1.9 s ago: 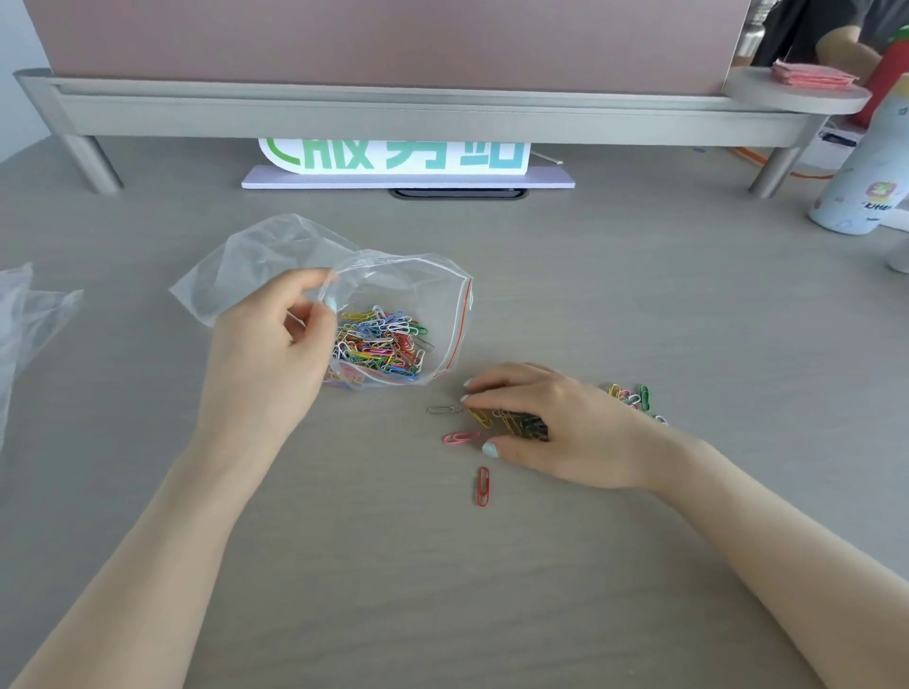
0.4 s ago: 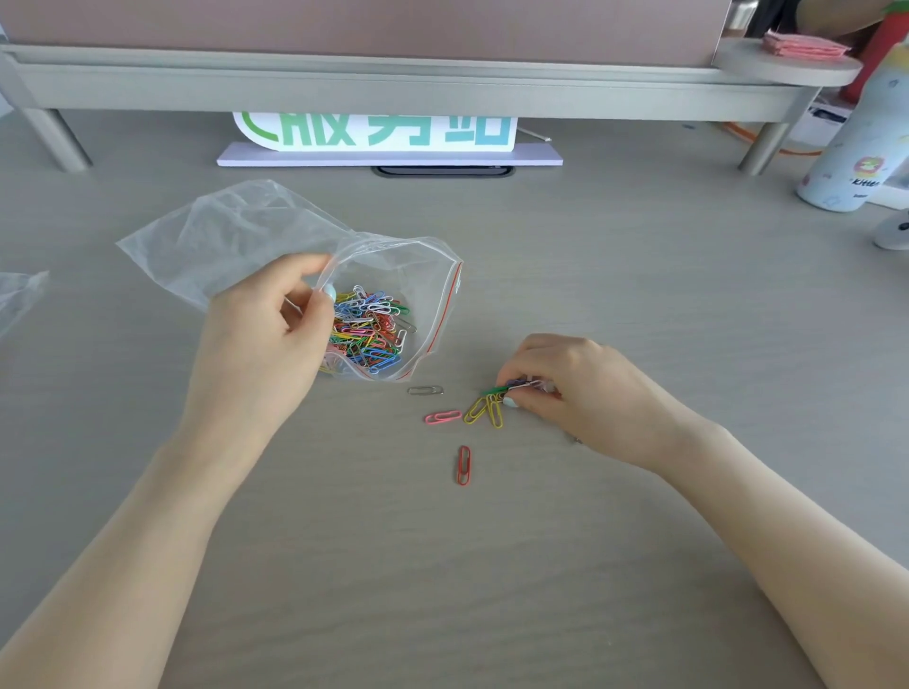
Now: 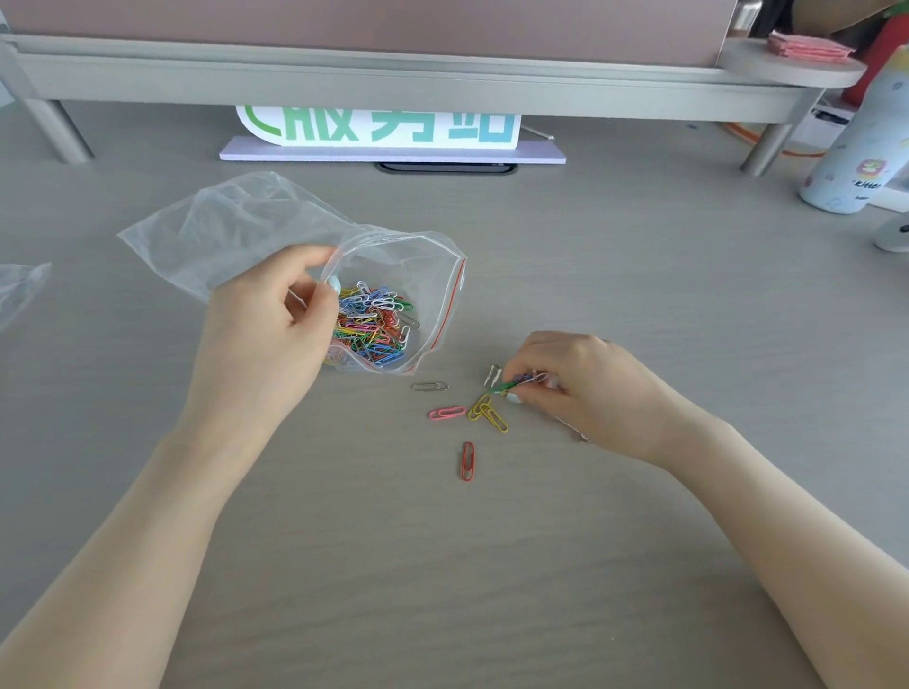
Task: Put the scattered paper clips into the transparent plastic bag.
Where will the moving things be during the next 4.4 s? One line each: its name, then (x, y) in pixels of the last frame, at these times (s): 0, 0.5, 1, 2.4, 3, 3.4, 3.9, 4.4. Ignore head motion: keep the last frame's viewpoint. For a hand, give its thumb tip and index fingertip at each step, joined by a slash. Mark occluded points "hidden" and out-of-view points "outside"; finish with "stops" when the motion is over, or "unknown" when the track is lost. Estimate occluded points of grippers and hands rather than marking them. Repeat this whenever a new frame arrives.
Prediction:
transparent zip bag: (337, 276) (332, 278) (313, 266) (330, 275) (335, 275) (337, 275) (340, 276) (342, 280)
bunch of colored paper clips: (525, 381) (465, 298) (363, 278) hidden hidden hidden hidden hidden
bunch of colored paper clips: (618, 373) (618, 373) (618, 373) (618, 373) (550, 403) (541, 387) stops
right hand: (513, 383)/(506, 392) (455, 307)/(458, 318) (360, 288)/(348, 277) (491, 394)/(473, 396) (530, 425)/(509, 340) (545, 403)/(522, 325) (534, 403)/(517, 368) (505, 403)/(486, 379)

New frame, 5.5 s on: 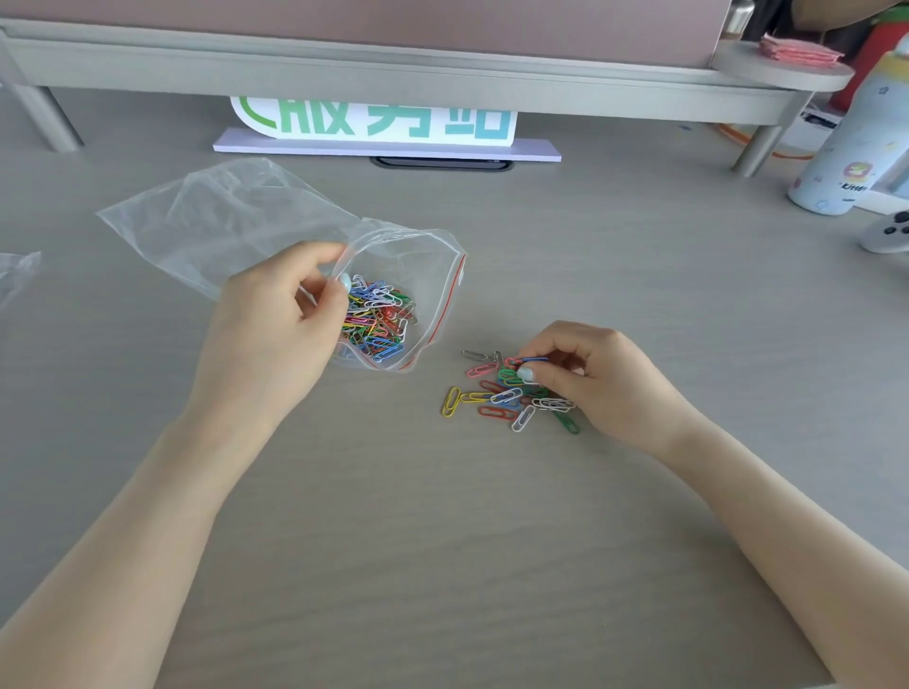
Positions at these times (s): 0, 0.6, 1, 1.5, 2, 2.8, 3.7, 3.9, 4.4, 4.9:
bunch of colored paper clips: (534, 362) (372, 295) hidden hidden hidden hidden hidden hidden hidden hidden
bunch of colored paper clips: hidden hidden hidden (530, 381) (530, 381) (538, 381) (529, 374) (531, 374) (542, 370) (524, 341)
white paper clip: (523, 418) (523, 418) (523, 418) (523, 418) (523, 418) (523, 418) (528, 400) (547, 397) (554, 538) (554, 538)
right hand: (520, 368)/(519, 371) (386, 298)/(387, 307) (367, 285)/(367, 274) (420, 283)/(407, 294) (540, 401)/(525, 334) (528, 408)/(505, 354) (528, 379)/(509, 370) (530, 376)/(515, 375) (540, 369)/(523, 378) (517, 340)/(515, 352)

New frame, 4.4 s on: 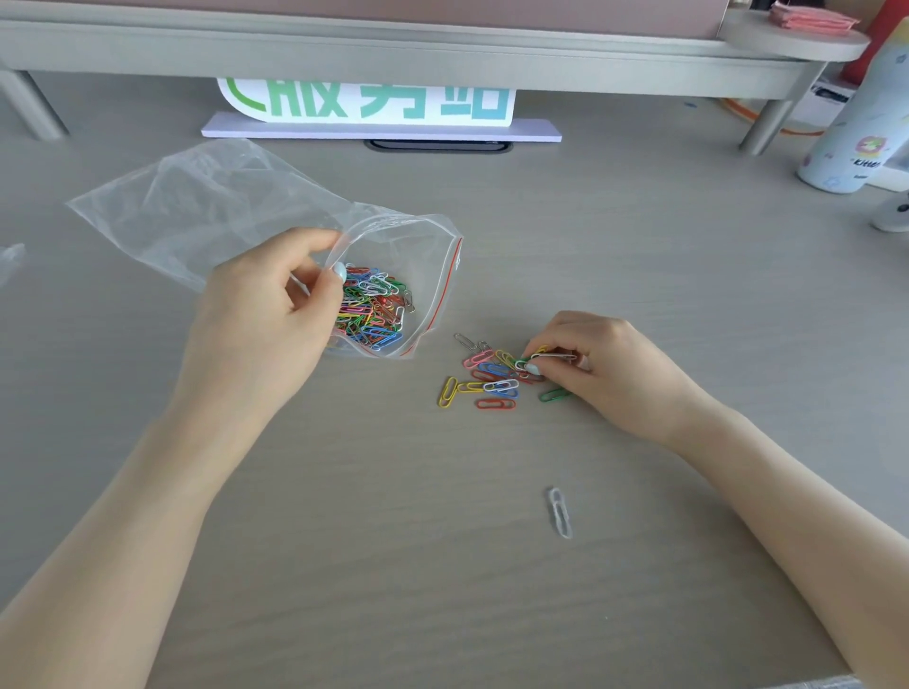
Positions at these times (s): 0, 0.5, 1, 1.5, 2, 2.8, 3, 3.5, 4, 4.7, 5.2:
transparent zip bag: (334, 254) (329, 253) (316, 248) (319, 250) (322, 250) (333, 259) (331, 256) (331, 255) (332, 257) (330, 253) (326, 251)
bunch of colored paper clips: (543, 358) (523, 329) (352, 267) hidden hidden hidden hidden hidden hidden hidden hidden
bunch of colored paper clips: (497, 384) (497, 384) (497, 384) (497, 384) (497, 384) (497, 384) (497, 384) (511, 377) (507, 372) (506, 370) (517, 358)
right hand: (541, 358)/(523, 367) (517, 327)/(514, 340) (352, 275)/(378, 290) (339, 282)/(344, 285) (418, 370)/(401, 324) (528, 387)/(533, 289) (581, 407)/(558, 331) (520, 357)/(528, 328) (483, 387)/(476, 338) (501, 370)/(492, 374) (517, 356)/(501, 360)

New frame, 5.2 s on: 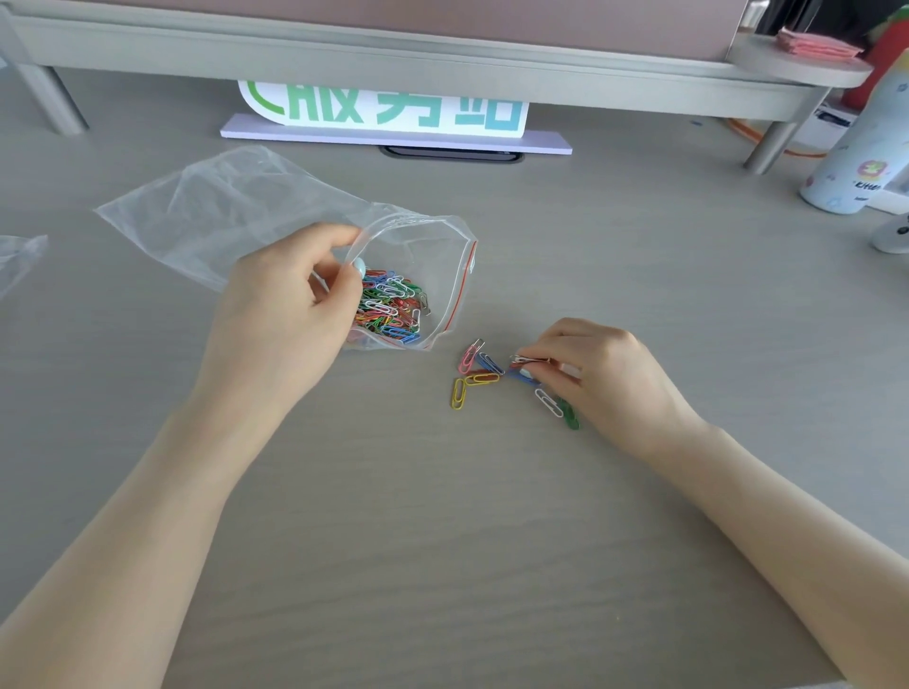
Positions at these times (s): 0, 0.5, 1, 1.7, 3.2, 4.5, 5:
bunch of colored paper clips: (531, 362) (440, 291) hidden hidden hidden hidden hidden
bunch of colored paper clips: hidden (509, 372) (509, 372) (509, 372) (537, 377) (532, 377) (515, 371)
small bunch of pink and yellow clips: (469, 372) (469, 372) (469, 372) (469, 372) (516, 393) (501, 395) (488, 395)
right hand: (531, 361)/(514, 364) (438, 303)/(433, 302) (363, 274)/(372, 292) (478, 325)/(452, 321) (537, 397)/(512, 340) (506, 401)/(525, 368) (524, 375)/(511, 368)

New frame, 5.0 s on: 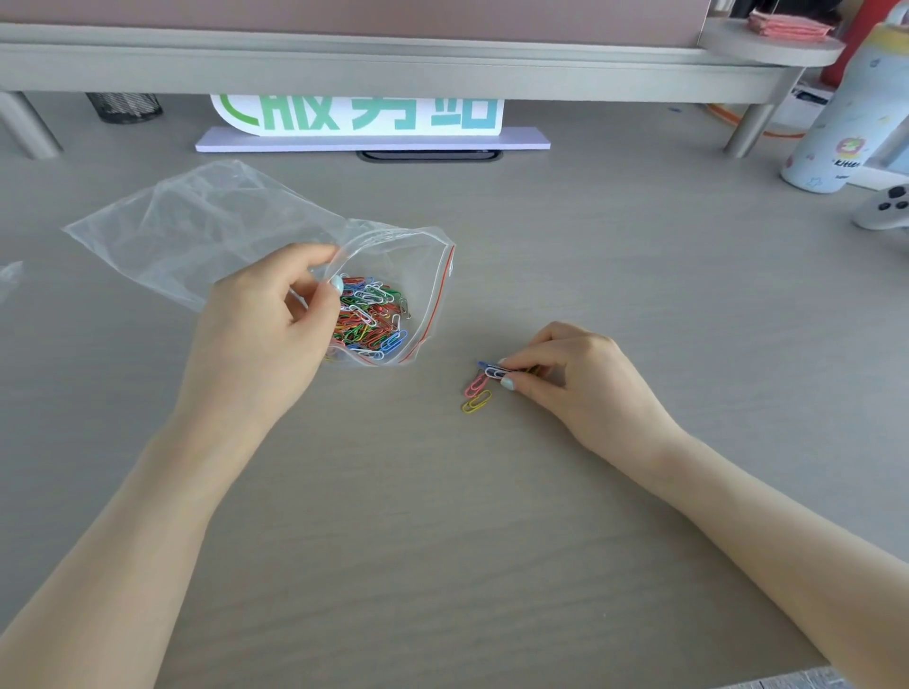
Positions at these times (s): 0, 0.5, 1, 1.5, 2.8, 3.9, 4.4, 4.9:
transparent zip bag: (330, 267) (329, 269) (321, 263) (307, 257) (325, 267) stops
bunch of colored paper clips: (496, 371) (494, 377) (490, 314) hidden hidden hidden hidden hidden
small bunch of red, blue and green clips: hidden hidden (513, 380) (513, 380) (513, 380) (494, 374) (493, 373) (499, 368)
left hand: (327, 285)/(348, 257) (328, 284)/(346, 255) (321, 280)/(341, 248) (308, 271)/(331, 242) (323, 281)/(345, 255) stops
right hand: (505, 374)/(492, 369) (511, 366)/(505, 378) (496, 317)/(498, 331) (373, 263)/(360, 263) (519, 378)/(502, 338) (501, 365)/(490, 369) (505, 357)/(500, 359) (506, 366)/(501, 367)

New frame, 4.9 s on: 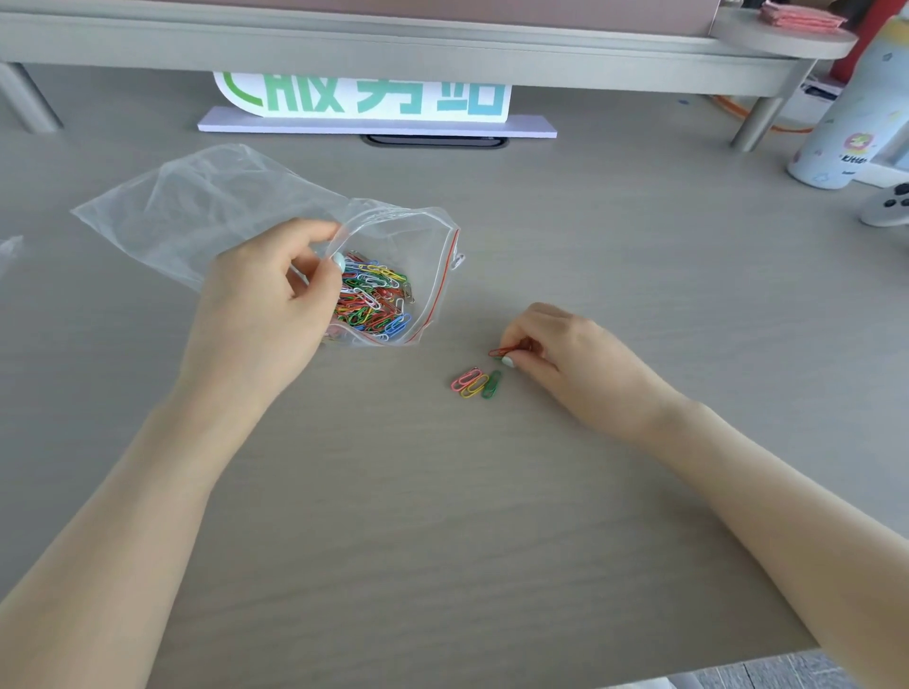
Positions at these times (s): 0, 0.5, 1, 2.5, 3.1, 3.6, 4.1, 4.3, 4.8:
transparent zip bag: (331, 247) (320, 240) (312, 239) (326, 246) (325, 244) (326, 248) (324, 242) (322, 242) (315, 239)
small bunch of red, blue and green clips: (504, 351) (395, 263) hidden hidden hidden hidden hidden hidden hidden
small bunch of pink and yellow clips: (469, 382) (469, 382) (469, 382) (463, 391) (448, 380) (445, 376) (467, 360) (493, 336) (349, 260)
left hand: (326, 264)/(351, 235) (320, 253)/(343, 225) (310, 250)/(335, 226) (321, 259)/(343, 233) (320, 259)/(345, 230) (323, 260)/(346, 236) (319, 260)/(344, 231) (318, 259)/(343, 228) (314, 255)/(336, 225)
right hand: (510, 352)/(504, 353) (400, 276)/(399, 278) (452, 231)/(434, 234) (461, 399)/(440, 363) (456, 376)/(441, 378) (453, 363)/(454, 368) (490, 354)/(460, 360) (506, 339)/(486, 339) (366, 270)/(361, 269)

